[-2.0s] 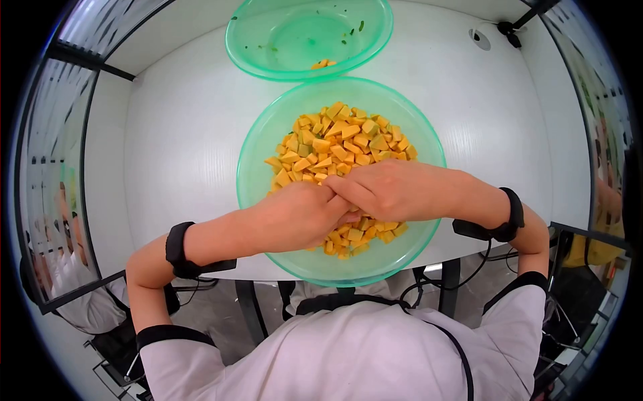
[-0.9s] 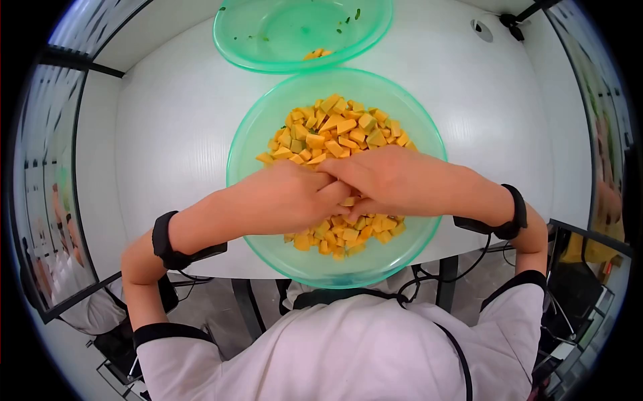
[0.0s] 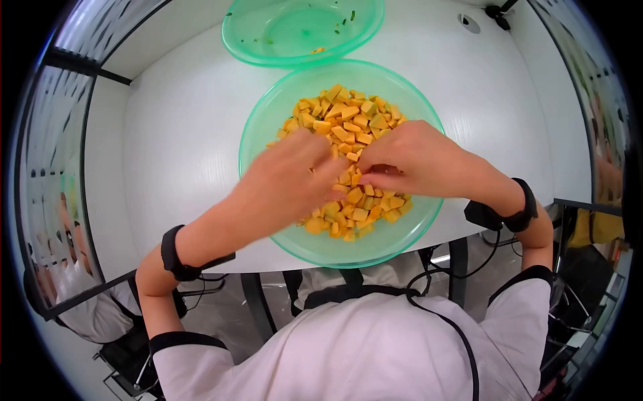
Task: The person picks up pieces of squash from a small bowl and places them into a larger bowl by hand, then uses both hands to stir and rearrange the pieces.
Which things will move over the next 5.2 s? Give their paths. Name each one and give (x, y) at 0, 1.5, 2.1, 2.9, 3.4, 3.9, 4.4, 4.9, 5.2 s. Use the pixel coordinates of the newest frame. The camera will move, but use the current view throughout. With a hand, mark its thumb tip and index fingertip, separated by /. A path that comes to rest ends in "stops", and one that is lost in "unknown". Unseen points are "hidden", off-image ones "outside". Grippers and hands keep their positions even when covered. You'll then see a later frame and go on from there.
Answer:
small orange squash chunk: hidden (352, 193) (355, 195) (349, 192) (349, 194) (349, 194) (339, 195) (333, 194) hidden
left hand: (339, 199)/(332, 172) (352, 219)/(338, 195) (353, 214)/(344, 193) (327, 206)/(330, 194) (329, 207)/(332, 193) (331, 208)/(343, 190) (317, 202)/(337, 190) (325, 207)/(334, 186) (339, 209)/(337, 181)
right hand: (368, 181)/(375, 174) (365, 203)/(363, 187) (364, 207)/(374, 188) (359, 203)/(368, 193) (361, 205)/(369, 194) (360, 203)/(370, 195) (356, 201)/(370, 197) (358, 209)/(365, 199) (354, 196)/(362, 183)

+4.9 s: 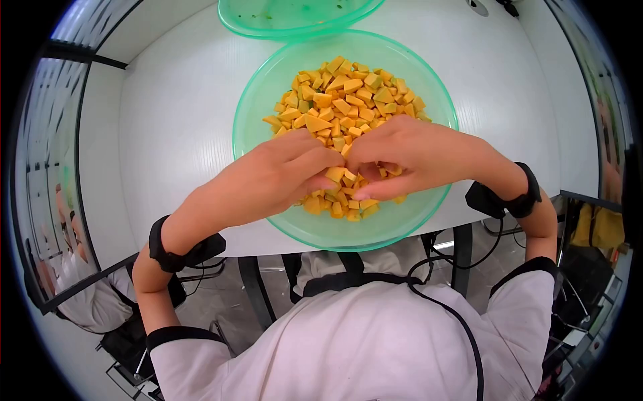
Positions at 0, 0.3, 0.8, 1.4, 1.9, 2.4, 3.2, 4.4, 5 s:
left hand: (327, 188)/(336, 165) (341, 190)/(339, 160) (342, 156)/(333, 142) (351, 144)/(333, 139) (309, 134)/(306, 118) (318, 140)/(306, 135) (388, 157)/(423, 129) (309, 182)/(329, 167) (378, 131)/(412, 124)
right hand: (362, 191)/(370, 180) (358, 176)/(367, 163) (355, 159)/(360, 151) (360, 158)/(373, 149) (366, 155)/(367, 145) (405, 105)/(398, 97) (404, 82)/(386, 72) (391, 96)/(385, 90) (398, 79)/(382, 73)

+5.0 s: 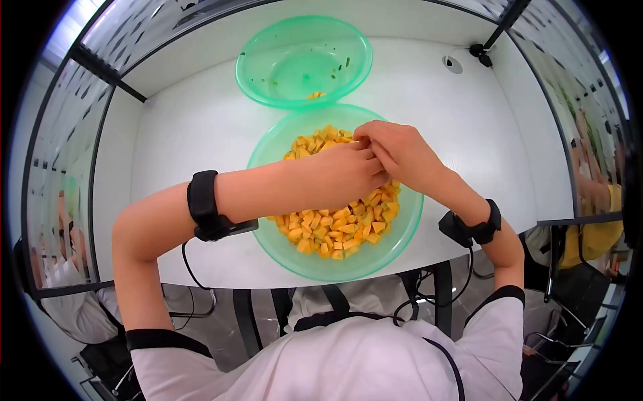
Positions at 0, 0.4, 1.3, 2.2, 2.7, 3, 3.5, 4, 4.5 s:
long green scallion piece: hidden hidden hidden hidden (329, 155) (336, 138) (344, 115) (305, 61) (305, 61)
left hand: (358, 185)/(386, 178) (318, 199)/(348, 193) (274, 141)/(257, 132) (273, 144)/(256, 144) (272, 143)/(255, 143) (273, 144)/(257, 142) (273, 144)/(259, 141) (273, 144)/(260, 139) (271, 139)/(260, 131)
right hand: (374, 143)/(361, 138) (373, 153)/(360, 145) (314, 195)/(292, 174) (315, 156)/(311, 148) (322, 155)/(319, 148) (322, 154)/(315, 147) (314, 111)/(309, 107) (311, 145)/(301, 141) (363, 181)/(360, 177)

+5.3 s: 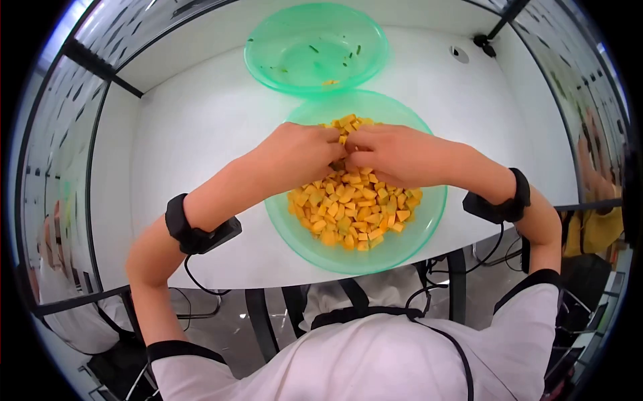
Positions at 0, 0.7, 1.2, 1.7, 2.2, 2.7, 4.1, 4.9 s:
short green scallion piece: hidden (334, 166) (306, 51) stops
left hand: (324, 171)/(330, 161) (325, 158)/(327, 150) (284, 55)/(297, 34) (304, 115)/(314, 102) (309, 121)/(315, 113) (335, 150)/(329, 146) (299, 193)/(309, 190) (311, 216)/(322, 209)
right hand: (376, 168)/(358, 168) (361, 165)/(357, 168) (345, 169)/(341, 165) (343, 162)/(341, 160) (346, 159)/(350, 156) (348, 64)/(344, 57) (384, 191)/(381, 180) (379, 205)/(366, 199)

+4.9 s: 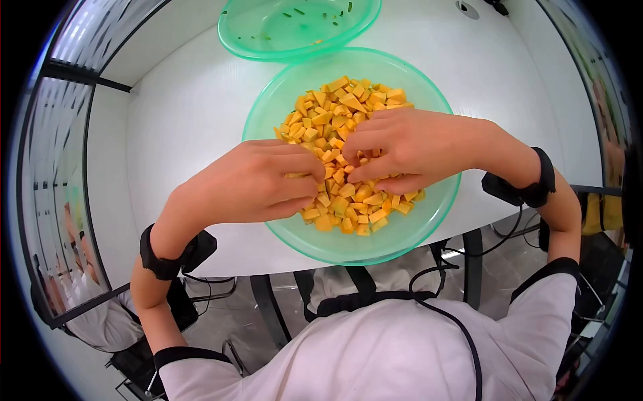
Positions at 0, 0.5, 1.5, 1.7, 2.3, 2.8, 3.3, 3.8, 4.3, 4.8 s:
thin green scallion scrap: hidden hidden hidden hidden hidden (289, 47) (282, 34) (283, 38) (283, 40) hidden
left hand: (300, 202)/(311, 193) (335, 187)/(344, 179) (332, 194)/(329, 186) (328, 192)/(330, 183) (330, 132)/(334, 123) (283, 56)/(289, 45) (277, 44)/(281, 31) (277, 39)/(279, 34) (275, 41)/(275, 34) (320, 82)/(334, 70)
right hand: (381, 185)/(365, 178) (395, 149)/(391, 142) (403, 158)/(384, 150) (401, 155)/(381, 150) (399, 149)/(387, 147) (400, 150)/(384, 148) (398, 151)/(384, 150) (397, 151)/(385, 150) (396, 151)/(384, 149) (396, 142)/(383, 132)

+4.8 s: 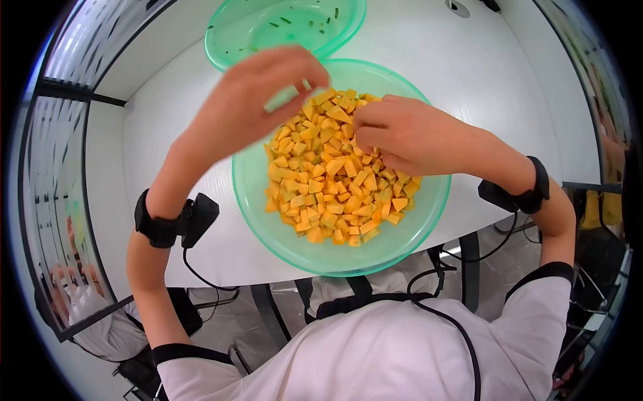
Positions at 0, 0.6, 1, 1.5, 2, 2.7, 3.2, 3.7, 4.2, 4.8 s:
small green scallion bit: hidden hidden hidden hidden hidden hidden (346, 143) (328, 146) (333, 147) (337, 148)
left hand: (304, 99)/(316, 87) (340, 173)/(361, 168) (339, 171)/(349, 168) (342, 172)/(354, 162) (341, 165)/(351, 159) (339, 161)/(348, 156) (333, 149)/(335, 139) (318, 144)/(331, 145) (329, 155)/(332, 146) (330, 156)/(340, 147)

